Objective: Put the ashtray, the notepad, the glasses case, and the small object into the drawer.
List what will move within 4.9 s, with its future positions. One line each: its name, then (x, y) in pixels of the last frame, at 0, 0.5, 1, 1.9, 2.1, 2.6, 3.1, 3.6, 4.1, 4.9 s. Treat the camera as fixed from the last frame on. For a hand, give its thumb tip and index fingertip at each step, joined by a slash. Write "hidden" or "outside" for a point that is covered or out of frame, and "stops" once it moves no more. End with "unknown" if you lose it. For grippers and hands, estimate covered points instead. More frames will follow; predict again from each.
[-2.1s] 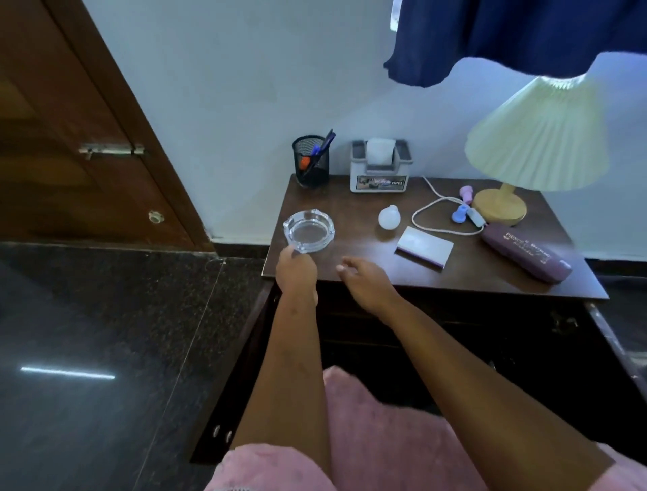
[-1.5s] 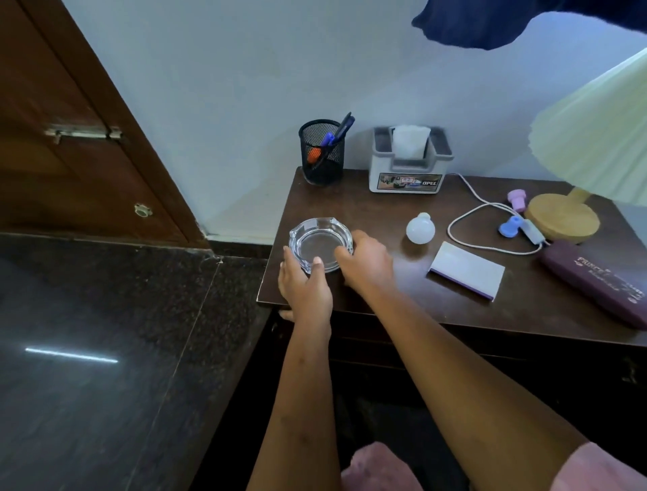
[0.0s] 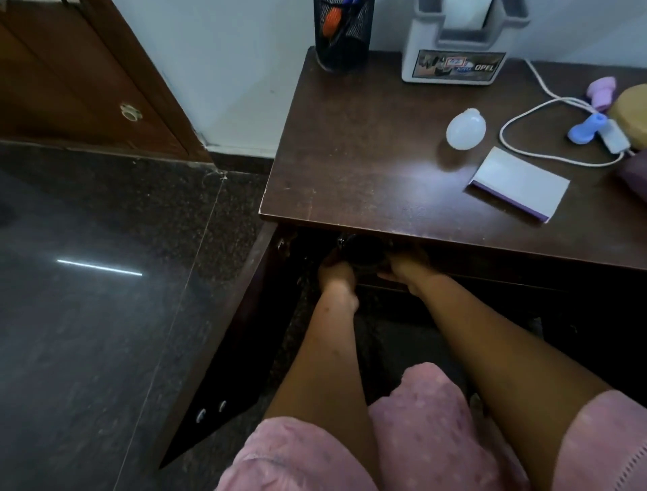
white notepad: (520, 184) (520, 184) (520, 184) (516, 184) (499, 196) (434, 305) (414, 261) (406, 253) (412, 252) (425, 255)
maroon glasses case: (636, 174) (636, 174) (636, 174) (636, 174) (636, 174) (636, 174) (636, 174) (636, 174) (636, 174) outside
left hand: (350, 258)/(349, 248) (353, 263)/(340, 240) (375, 295)/(372, 263) (466, 238)/(476, 223) (469, 209)/(468, 217) (400, 301)/(392, 302) (402, 283)/(400, 273) (402, 274)/(402, 262) (415, 279)/(406, 263) (635, 286)/(623, 273)
right hand: (382, 247)/(379, 243) (365, 241)/(362, 234) (408, 289)/(404, 271) (502, 217)/(531, 160) (492, 222)/(517, 177) (442, 328)/(415, 298) (416, 272)/(421, 252) (403, 270)/(413, 244) (412, 293)/(428, 241) outside

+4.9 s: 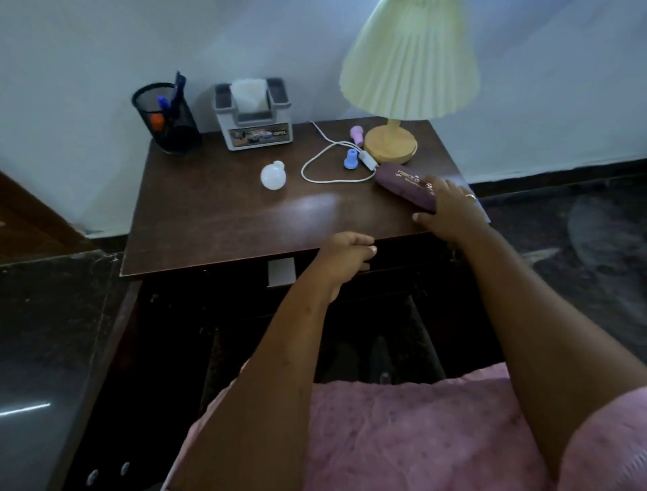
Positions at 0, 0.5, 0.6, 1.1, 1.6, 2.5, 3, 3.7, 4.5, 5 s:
maroon glasses case: (414, 189) (381, 241) (375, 262) (336, 282) (336, 263) stops
small blue plastic piece: (351, 159) (351, 159) (351, 159) (351, 159) (351, 159) (351, 159) (351, 159) (322, 179) (319, 177) (375, 284)
small pink plastic piece: (357, 135) (357, 135) (357, 135) (357, 135) (357, 135) (357, 135) (357, 135) (357, 135) (350, 136) (413, 279)
left hand: (375, 247)/(376, 241) (365, 255)/(365, 252) (364, 271)/(360, 270) (324, 280)/(327, 283) (327, 271)/(327, 263) (337, 278)/(343, 283) (332, 197)/(340, 184) (327, 176)/(331, 160) (315, 163)/(323, 171) (386, 281)/(377, 291)
right hand: (414, 217)/(426, 181) (393, 260)/(388, 244) (394, 283)/(380, 265) (324, 297)/(336, 286) (328, 267)/(347, 254) (336, 287)/(340, 279) (363, 179)/(356, 163) (318, 164)/(323, 176) (352, 139)/(348, 137) (411, 265)/(411, 272)

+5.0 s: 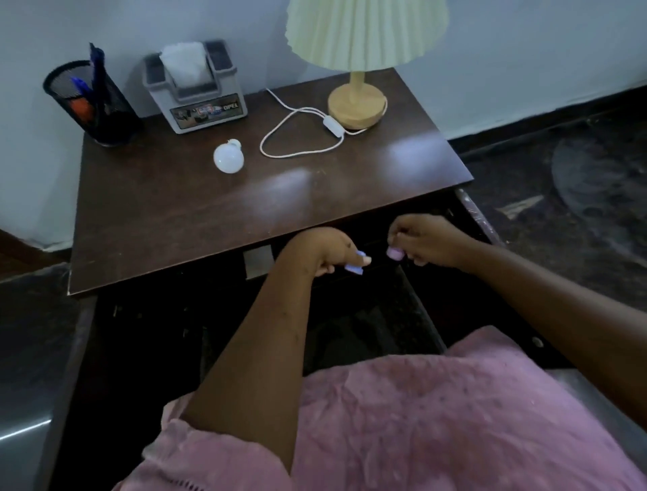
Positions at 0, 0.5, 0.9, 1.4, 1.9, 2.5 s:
small blue plastic piece: (356, 263) (358, 254) (362, 246) (354, 244) (380, 226) (380, 223)
small pink plastic piece: (395, 252) (395, 229) (394, 216) stops
left hand: (367, 259)/(359, 270) (366, 253)/(356, 255) (367, 245)/(362, 248) (351, 242)/(352, 245) (367, 240)/(368, 232) (366, 241)/(366, 236)
right hand: (393, 237)/(392, 245) (398, 232)/(390, 236) (400, 219)/(398, 216) (355, 253)/(353, 239) (381, 225)/(380, 227) (390, 229)/(395, 214)

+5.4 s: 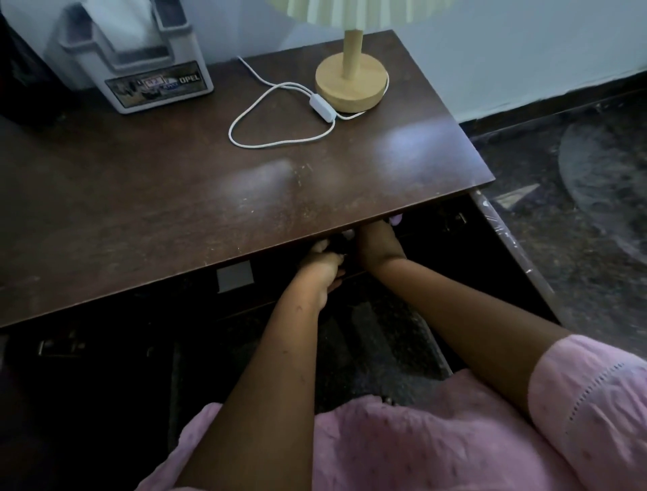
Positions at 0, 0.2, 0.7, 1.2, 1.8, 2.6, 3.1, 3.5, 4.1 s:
white light bulb: (347, 234) (343, 235) (331, 240) (341, 234) (331, 236) (341, 246) (341, 246) (341, 246) hidden
dark wooden cabinet door: (516, 283) (516, 283) (516, 283) (516, 283) (516, 283) (516, 283) (508, 310) (462, 292) (396, 267)
left hand: (337, 256)/(327, 239) (334, 267)/(327, 250) (340, 271)/(326, 251) (337, 262)/(324, 234) (329, 266)/(317, 242) (346, 277)/(347, 258) (466, 323)/(463, 296) (440, 391)/(422, 376) (297, 288)/(295, 285)
right hand: (352, 236)/(351, 220) (373, 260)/(371, 227) (338, 273)/(330, 246) (342, 260)/(336, 235) (335, 274)/(323, 237) (366, 270)/(357, 263) (529, 321)/(535, 310) unknown

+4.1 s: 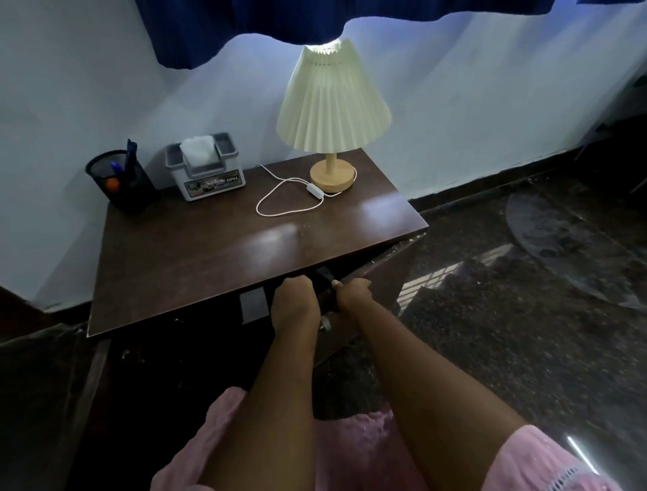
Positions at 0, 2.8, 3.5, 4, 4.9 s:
dark wooden cabinet door: (96, 415) (204, 354) (193, 342) (186, 345) hidden
left hand: (303, 300)/(302, 298) (239, 324)/(232, 327) (265, 310)/(238, 301) (254, 265)/(231, 256) (166, 152)/(181, 170)
right hand: (338, 283)/(373, 282) (286, 306)/(290, 311) (266, 303)/(262, 294) (278, 274)/(279, 279) (226, 187)/(235, 160)

